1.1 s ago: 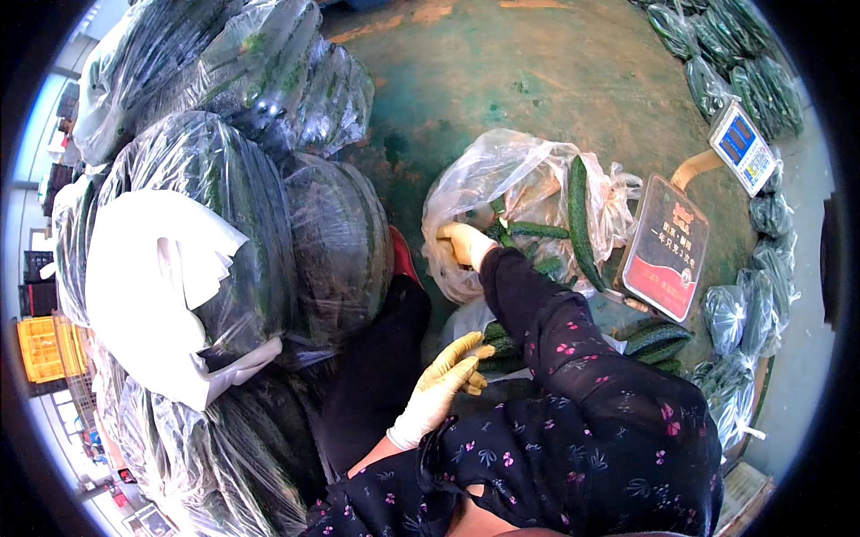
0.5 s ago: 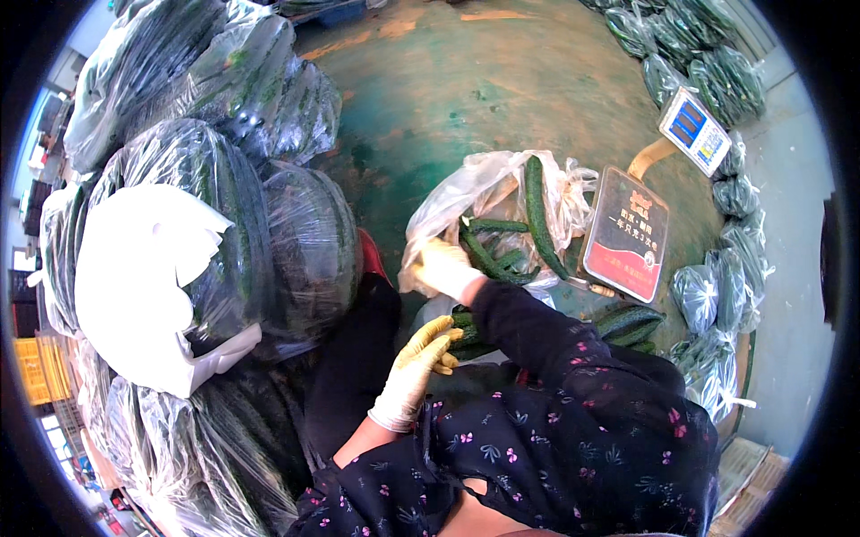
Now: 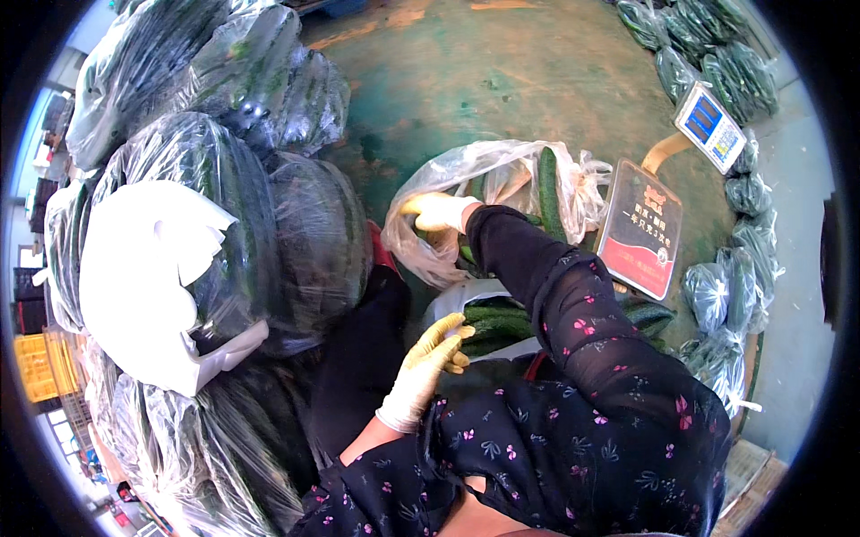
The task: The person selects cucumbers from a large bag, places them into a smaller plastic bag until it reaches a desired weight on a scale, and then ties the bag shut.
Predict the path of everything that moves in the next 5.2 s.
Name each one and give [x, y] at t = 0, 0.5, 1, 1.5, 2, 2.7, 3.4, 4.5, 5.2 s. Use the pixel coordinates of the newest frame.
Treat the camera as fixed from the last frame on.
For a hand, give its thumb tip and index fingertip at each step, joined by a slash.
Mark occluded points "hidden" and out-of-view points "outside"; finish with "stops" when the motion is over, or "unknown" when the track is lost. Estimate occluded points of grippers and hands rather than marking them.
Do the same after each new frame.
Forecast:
large clear plastic bag of cucumbers: [490, 204] [486, 209] [486, 209] [486, 209] [486, 209] [486, 209] [486, 209] [486, 209] [501, 226]
small bluish plastic bag of cucumbers: [486, 325] [486, 325] [486, 325] [509, 338] [505, 326] [536, 334] [670, 249] [671, 239] [671, 239]
pair of green cucumbers: hidden [419, 215] [440, 198] [509, 241] [496, 297] hidden hidden hidden hidden
left hand: [455, 339]/[460, 320] [448, 345]/[452, 324] [454, 340]/[460, 320] [439, 314]/[448, 296] [417, 306]/[436, 289] [482, 323]/[508, 322] [651, 195]/[650, 201] [396, 280]/[400, 299] [413, 276]/[409, 273]
right hand: [417, 220]/[400, 212] [430, 198]/[430, 190] [462, 206]/[451, 182] [538, 248]/[509, 260] [520, 309]/[519, 290] [612, 293]/[606, 284] [690, 269]/[699, 258] [549, 293]/[553, 291] [547, 269]/[563, 251]

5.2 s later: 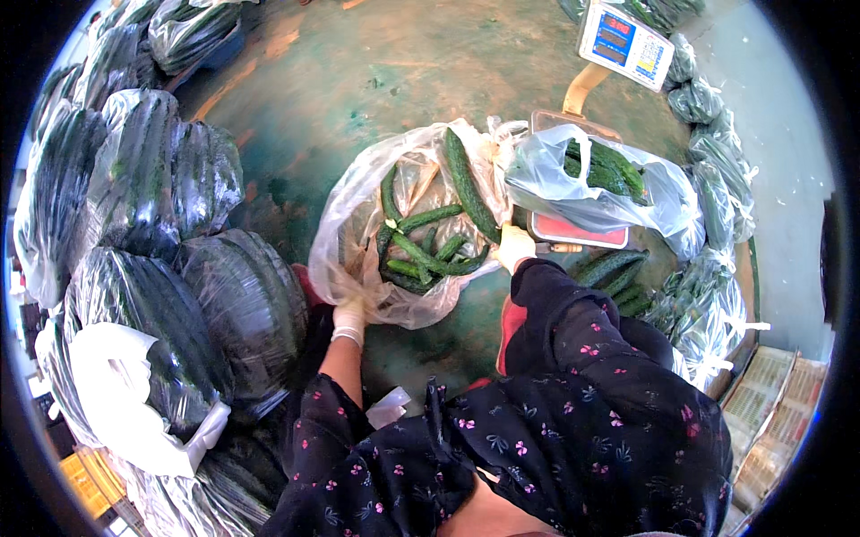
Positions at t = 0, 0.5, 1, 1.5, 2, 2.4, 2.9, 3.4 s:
large clear plastic bag of cucumbers: [410, 226] [416, 240] [398, 261] [407, 269] [415, 269] [396, 255] [378, 320] [417, 402]
long thick cucumber: [466, 187] [453, 178] [539, 234] [602, 275] [604, 264] [605, 255] stops
left hand: [348, 304]/[345, 301] [399, 337]/[396, 338] [326, 319]/[333, 321] [332, 328]/[336, 306] [328, 325]/[341, 315] [311, 308]/[322, 306] [360, 356]/[376, 326] [370, 342]/[377, 335]
right hand: [476, 249]/[488, 224] [451, 223]/[457, 207] [586, 192]/[577, 192] [667, 261]/[655, 274] [538, 273]/[539, 256] [460, 219]/[470, 197] [385, 363]/[372, 357] [477, 350]/[458, 323]

